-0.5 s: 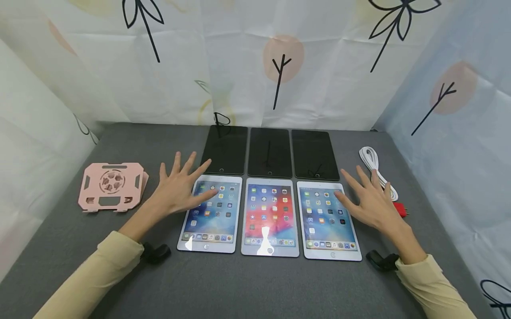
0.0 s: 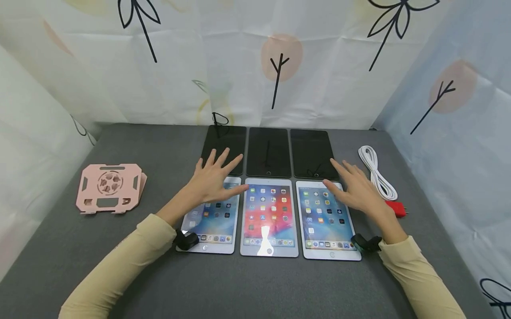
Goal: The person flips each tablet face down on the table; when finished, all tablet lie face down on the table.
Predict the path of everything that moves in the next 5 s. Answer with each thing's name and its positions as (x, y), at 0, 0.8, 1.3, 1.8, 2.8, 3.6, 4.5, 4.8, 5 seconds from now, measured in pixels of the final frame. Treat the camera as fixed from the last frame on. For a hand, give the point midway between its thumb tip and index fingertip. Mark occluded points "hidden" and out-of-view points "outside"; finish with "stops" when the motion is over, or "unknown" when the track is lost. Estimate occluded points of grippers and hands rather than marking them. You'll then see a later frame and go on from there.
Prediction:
space gray tablet: (313, 153) (313, 153) (313, 153) (313, 153) (313, 151) (315, 146) (318, 141) stops
left hand: (242, 171) (284, 162) (296, 164) (297, 166) (298, 167) (299, 166) (307, 168) stops
right hand: (328, 171) (329, 168) (331, 170) (331, 170) (329, 168) (329, 158) (330, 150) (327, 149) (324, 148)

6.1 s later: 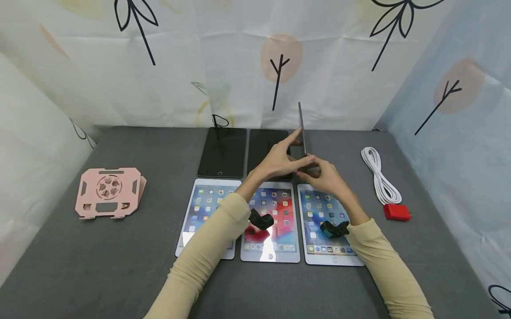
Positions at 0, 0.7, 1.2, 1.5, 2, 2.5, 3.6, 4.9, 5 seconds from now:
space gray tablet: (303, 137) (296, 140) (295, 144) (301, 148) (314, 152) stops
left hand: (306, 142) (292, 144) (285, 149) (288, 153) (297, 162) (302, 165) (300, 166) (263, 161) (258, 161)
right hand: (302, 165) (300, 167) (310, 165) (314, 166) (323, 171) (329, 172) (332, 171) (290, 165) (288, 165)

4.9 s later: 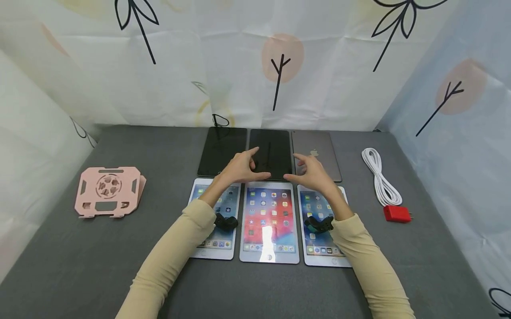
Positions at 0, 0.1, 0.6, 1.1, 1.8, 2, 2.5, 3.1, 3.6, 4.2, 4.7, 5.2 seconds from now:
space gray tablet: (270, 154) (270, 154) (270, 154) (267, 153) (268, 152) (268, 151) (272, 149) (280, 148) (288, 146) (289, 142) stops
left hand: (263, 161) (258, 161) (252, 167) (252, 167) (252, 166) (252, 170) (255, 167) (265, 167) (273, 168) (279, 167) (283, 167) (283, 161)
right hand: (290, 165) (288, 165) (283, 170) (284, 169) (284, 165) (282, 164) (285, 163) (294, 157) (299, 153) (298, 149) (297, 148) (290, 146)

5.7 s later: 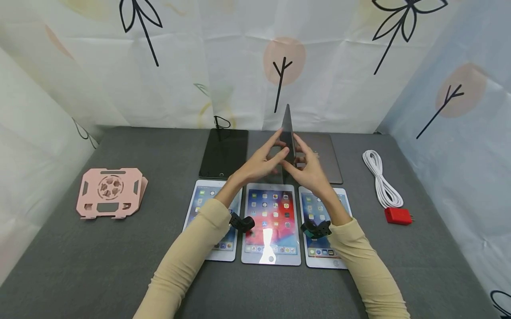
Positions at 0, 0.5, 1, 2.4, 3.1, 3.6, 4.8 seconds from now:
space gray tablet: (287, 140) (283, 140) (274, 142) (270, 153) stops
left hand: (284, 139) (283, 147) (275, 152) (256, 159) (258, 161) (256, 163) (256, 165)
right hand: (287, 148) (281, 162) (278, 168) (286, 168) (288, 168) (285, 174) (287, 172)

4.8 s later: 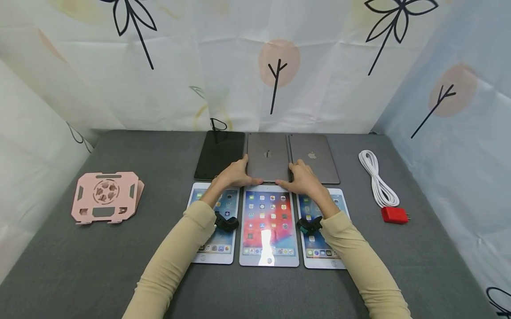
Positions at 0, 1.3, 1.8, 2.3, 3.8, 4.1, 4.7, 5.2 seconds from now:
space gray tablet: (220, 155) (220, 155) (220, 155) (220, 155) (221, 151) (223, 149) (236, 144) (242, 140)
left hand: (252, 166) (230, 166) (199, 166) (196, 168) (202, 168) (206, 168) (224, 165) (234, 165)
right hand: (283, 173) (260, 167) (239, 171) (236, 173) (234, 164) (237, 161) (243, 152) (242, 147)

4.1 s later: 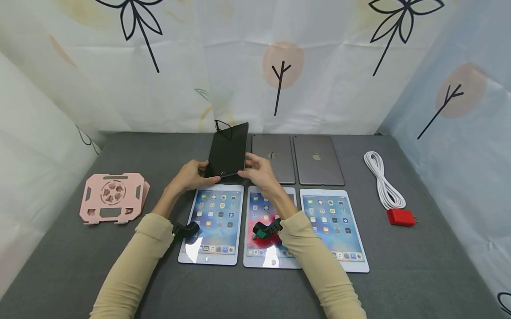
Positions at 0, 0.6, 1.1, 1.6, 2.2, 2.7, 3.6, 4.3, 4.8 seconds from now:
space gray tablet: (228, 151) (240, 146) (246, 142) (242, 140) (232, 141) (223, 145) (220, 151) (226, 152) (226, 154)
left hand: (211, 170) (228, 167) (238, 167) (238, 166) (227, 142) (216, 149) (210, 158) (210, 160) (211, 163)
right hand: (241, 162) (247, 153) (246, 148) (239, 149) (230, 161) (225, 169) (236, 165) (239, 171) (239, 174)

